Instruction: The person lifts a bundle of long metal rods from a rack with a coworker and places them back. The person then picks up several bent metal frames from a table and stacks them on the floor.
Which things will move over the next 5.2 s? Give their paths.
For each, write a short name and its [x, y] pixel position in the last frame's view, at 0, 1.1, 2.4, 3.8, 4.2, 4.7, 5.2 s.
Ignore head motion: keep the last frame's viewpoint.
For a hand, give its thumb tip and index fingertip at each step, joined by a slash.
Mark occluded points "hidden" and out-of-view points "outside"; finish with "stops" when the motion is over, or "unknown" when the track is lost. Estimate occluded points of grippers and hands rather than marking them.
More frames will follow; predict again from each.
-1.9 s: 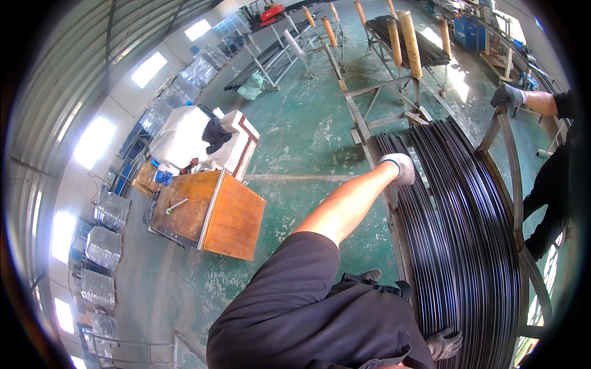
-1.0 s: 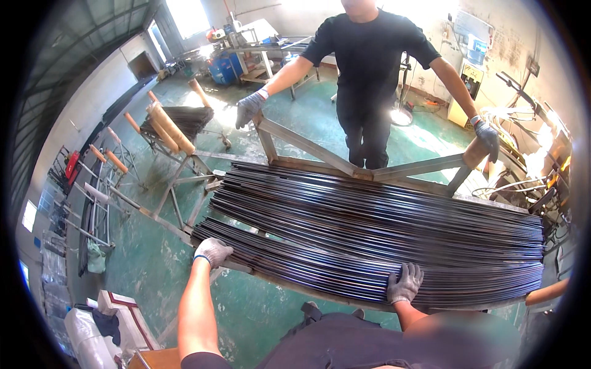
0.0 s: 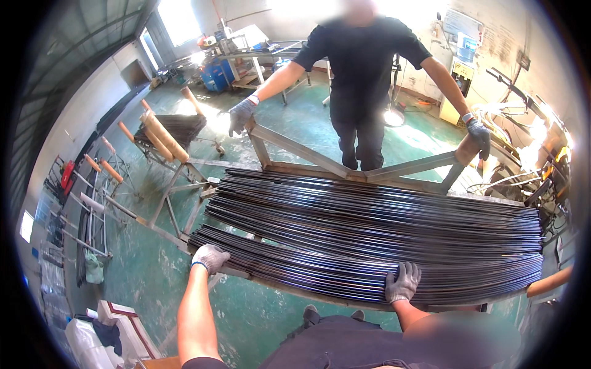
left hand: [228, 257]/[225, 261] [220, 254]/[216, 255] [368, 322]/[366, 315] [368, 310]/[366, 304] [362, 287]/[359, 281] [342, 264]/[339, 258] [301, 258]/[304, 254]
right hand: [391, 276]/[402, 264] [390, 278]/[403, 269] outside outside outside outside [379, 343]/[382, 339]

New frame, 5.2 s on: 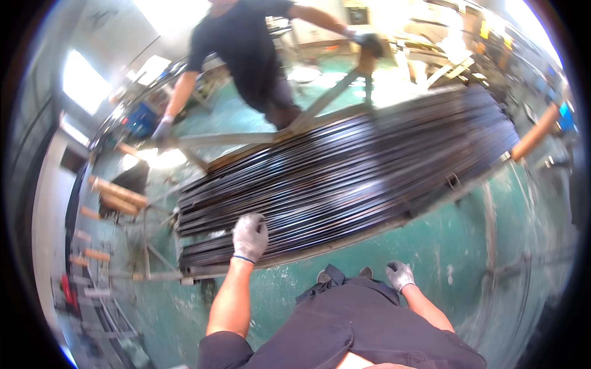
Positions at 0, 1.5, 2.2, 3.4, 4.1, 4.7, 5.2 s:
left hand: [262, 224]/[262, 219] [195, 255]/[196, 256] [200, 258]/[202, 259] [204, 263]/[204, 264] unknown
right hand: [388, 269]/[390, 265] [361, 192]/[366, 181] stops

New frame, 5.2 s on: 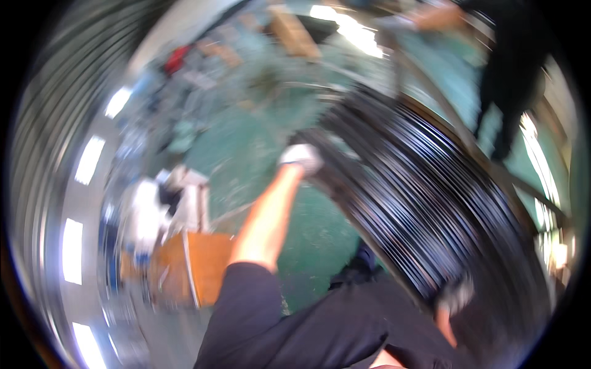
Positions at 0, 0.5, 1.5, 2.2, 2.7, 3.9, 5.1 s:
left hand: [308, 169]/[306, 170] [292, 167]/[294, 167] [314, 176]/[311, 172] [319, 181]/[316, 179] [297, 96]/[301, 94] [314, 169]/[313, 168] [315, 170]/[313, 168]
right hand: [457, 274]/[468, 268] [451, 271]/[463, 265] [434, 223]/[458, 190] [433, 165]/[465, 132] [557, 219]/[567, 208] [451, 237]/[466, 233] [451, 236]/[466, 233]

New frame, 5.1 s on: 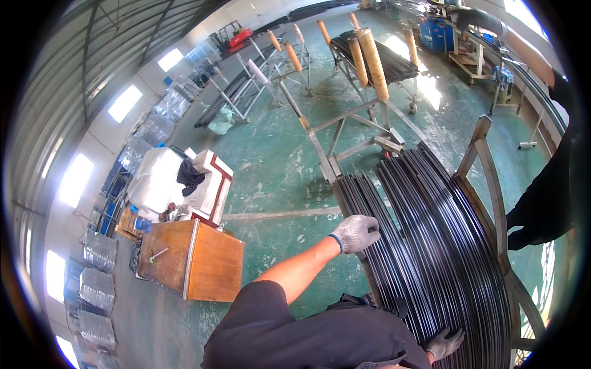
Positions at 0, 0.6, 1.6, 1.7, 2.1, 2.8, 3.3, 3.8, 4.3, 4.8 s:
left hand: [377, 235]/[374, 230] [378, 236]/[374, 231] [374, 247]/[378, 243] [371, 252]/[376, 250] [452, 301]/[453, 304] [383, 340]/[385, 340] [391, 345]/[394, 345] [390, 351]/[393, 350] [385, 356]/[388, 359] [394, 346]/[395, 343]
right hand: [451, 330]/[463, 331] [451, 330]/[463, 331] [434, 348]/[447, 351] [424, 356]/[435, 361] unknown

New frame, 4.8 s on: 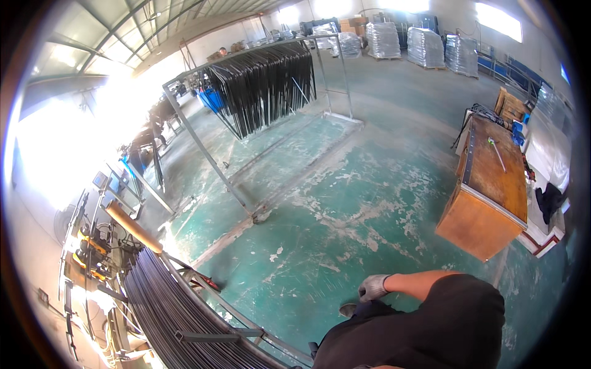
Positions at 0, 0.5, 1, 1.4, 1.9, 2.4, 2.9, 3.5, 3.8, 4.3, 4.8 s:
left hand: [302, 366]/[303, 368] [316, 356]/[315, 357] [315, 359]/[314, 359] [314, 356]/[312, 355] [313, 356]/[310, 355] [314, 359]/[311, 357] outside outside outside unknown
right hand: [362, 302]/[364, 297] [363, 313]/[359, 313] [357, 319]/[354, 317] [344, 325]/[343, 320] [353, 322]/[349, 320] [374, 309]/[369, 306] [353, 305]/[350, 303] [324, 334]/[322, 333] outside outside outside

